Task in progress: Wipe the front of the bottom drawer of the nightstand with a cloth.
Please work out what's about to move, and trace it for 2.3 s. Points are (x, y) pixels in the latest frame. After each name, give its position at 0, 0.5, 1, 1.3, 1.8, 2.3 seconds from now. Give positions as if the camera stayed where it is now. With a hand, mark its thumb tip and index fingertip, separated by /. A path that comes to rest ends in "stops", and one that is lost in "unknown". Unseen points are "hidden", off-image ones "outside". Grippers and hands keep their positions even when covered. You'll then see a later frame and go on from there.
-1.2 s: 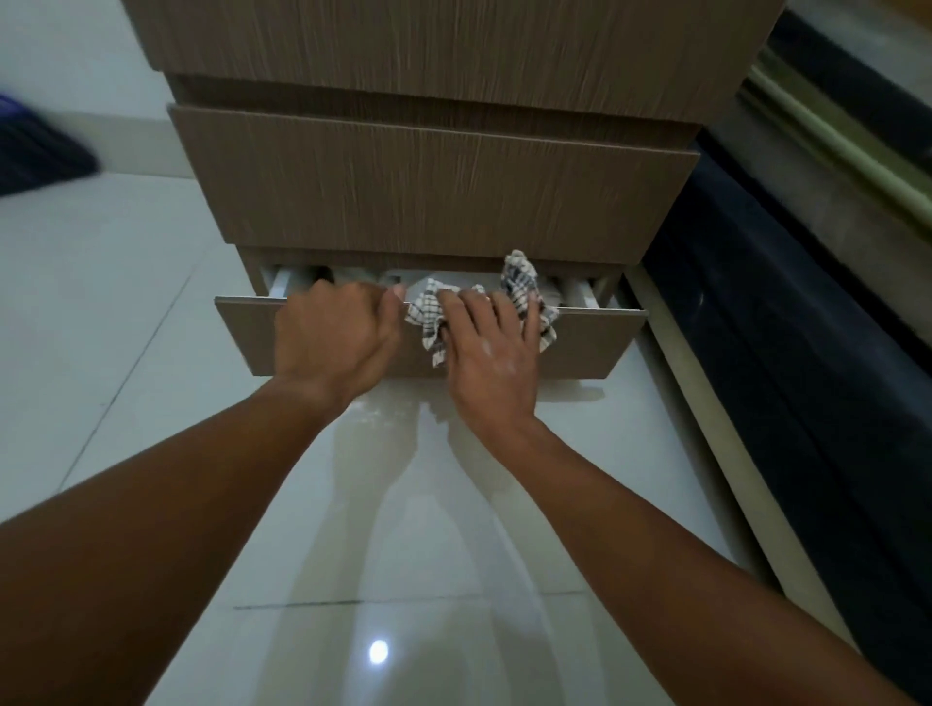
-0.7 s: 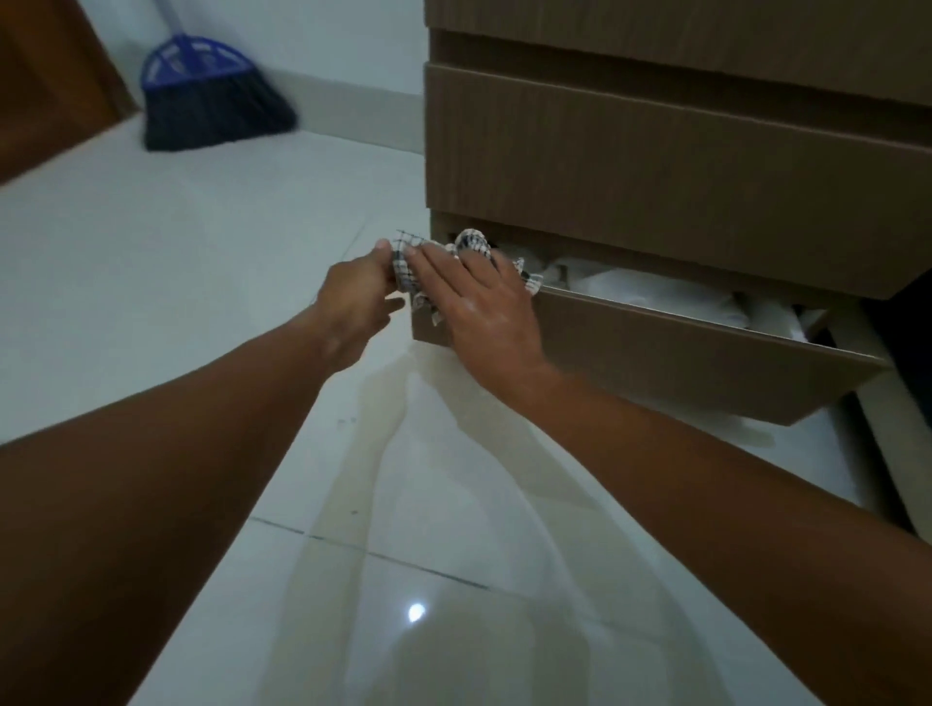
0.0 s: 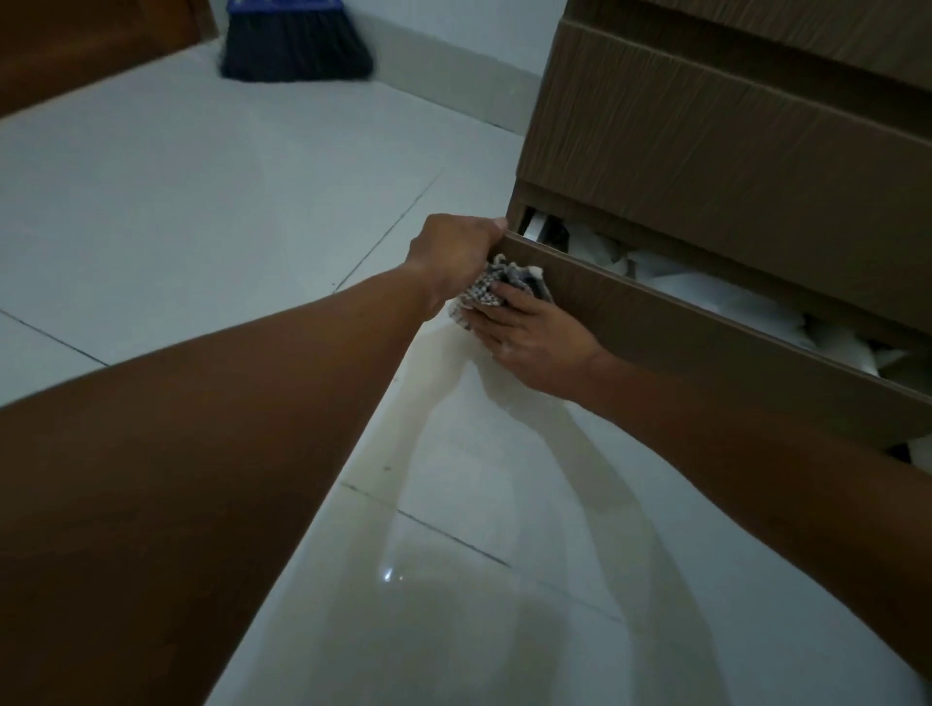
checkered cloth: (498, 288) (416, 348) (440, 318) (550, 334) (666, 334) (725, 344)
brown wood-grain drawer: (655, 338) (378, 330) (301, 376) (373, 379) (496, 317) (581, 280)
left hand: (506, 216)/(509, 250) (177, 283)/(199, 284) (292, 349)/(295, 362) (353, 336)/(359, 341) (501, 258)/(496, 276) (567, 201)/(546, 217)
right hand: (500, 343)/(471, 309) (438, 376)/(399, 359) (433, 365)/(435, 313) (538, 347)/(546, 335) (653, 348)/(651, 331) (703, 348)/(704, 359)

